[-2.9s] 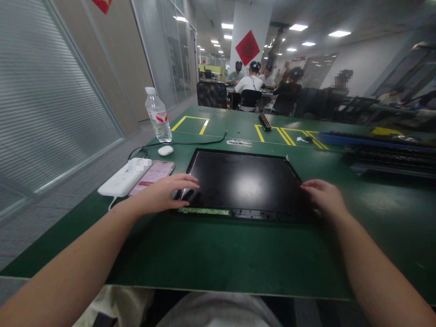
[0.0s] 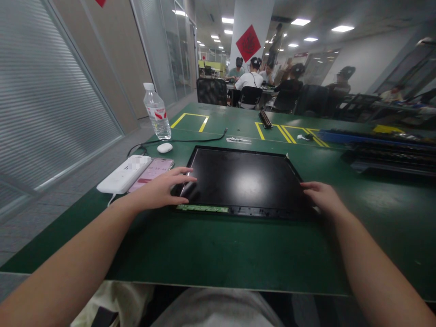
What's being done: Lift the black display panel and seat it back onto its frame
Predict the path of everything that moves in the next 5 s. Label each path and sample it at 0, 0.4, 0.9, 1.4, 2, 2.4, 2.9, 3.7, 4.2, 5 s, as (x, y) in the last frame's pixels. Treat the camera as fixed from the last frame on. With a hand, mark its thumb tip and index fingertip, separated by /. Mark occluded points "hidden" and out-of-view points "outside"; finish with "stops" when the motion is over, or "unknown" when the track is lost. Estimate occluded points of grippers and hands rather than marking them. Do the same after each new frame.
left hand: (190, 201)/(197, 182) (188, 199)/(199, 186) (194, 190)/(197, 183) (195, 185)/(193, 188) (186, 184)/(191, 174) (185, 185)/(192, 175) (182, 182)/(192, 170) (194, 183)/(190, 168) (194, 181)/(194, 167) (192, 177)/(195, 159)
right hand: (304, 192)/(298, 186) (306, 192)/(299, 186) (305, 191)/(299, 186) (305, 191)/(299, 186) (306, 189)/(301, 182) (299, 188)/(295, 179) (300, 189)/(293, 183) (301, 189)/(294, 184) (301, 189)/(294, 184) (300, 187)/(298, 177)

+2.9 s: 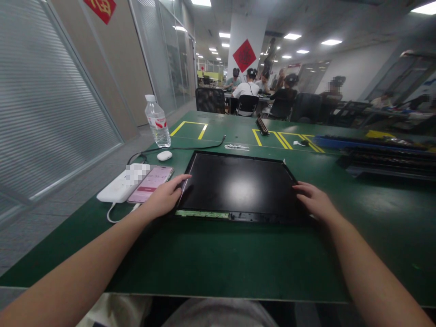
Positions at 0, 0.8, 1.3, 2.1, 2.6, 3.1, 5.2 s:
black display panel: (241, 183) (241, 181) (241, 180) (241, 177) (245, 173) (257, 176) hidden
left hand: (182, 189)/(191, 177) (193, 190)/(189, 175) (194, 189)/(194, 175) (191, 184)/(194, 167) (191, 185)/(192, 164) (190, 183)/(194, 169) (196, 202)/(203, 194)
right hand: (298, 194)/(291, 189) (299, 194)/(292, 189) (299, 194)/(292, 189) (298, 192)/(295, 182) (300, 187)/(299, 185) (325, 181)/(322, 181) unknown

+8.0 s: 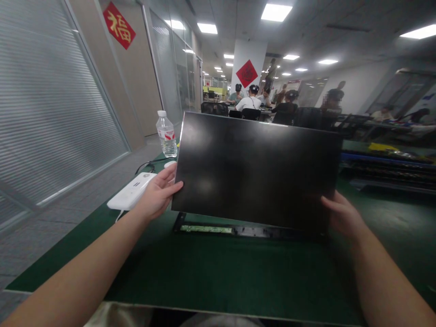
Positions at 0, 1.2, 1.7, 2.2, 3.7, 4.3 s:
black display panel: (256, 173) (265, 175) (260, 178) (257, 178) (252, 184) (253, 184)
left hand: (187, 183)/(185, 161) (196, 192)/(184, 164) (198, 194)/(189, 168) (198, 193)/(190, 168) (202, 203)/(198, 177) (202, 204)/(198, 177)
right hand: (316, 199)/(315, 186) (317, 197)/(318, 188) (312, 196)/(313, 189) (309, 196)/(309, 190) (302, 200)/(303, 191) (303, 199)/(303, 190)

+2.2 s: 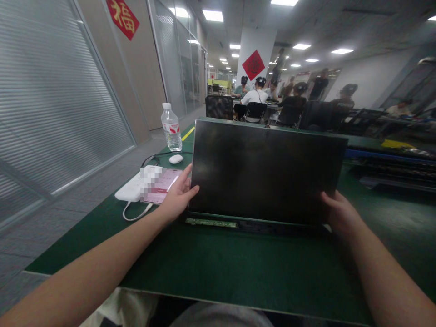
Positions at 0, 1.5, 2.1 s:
left hand: (203, 187)/(195, 162) (207, 197)/(203, 171) (207, 198)/(203, 171)

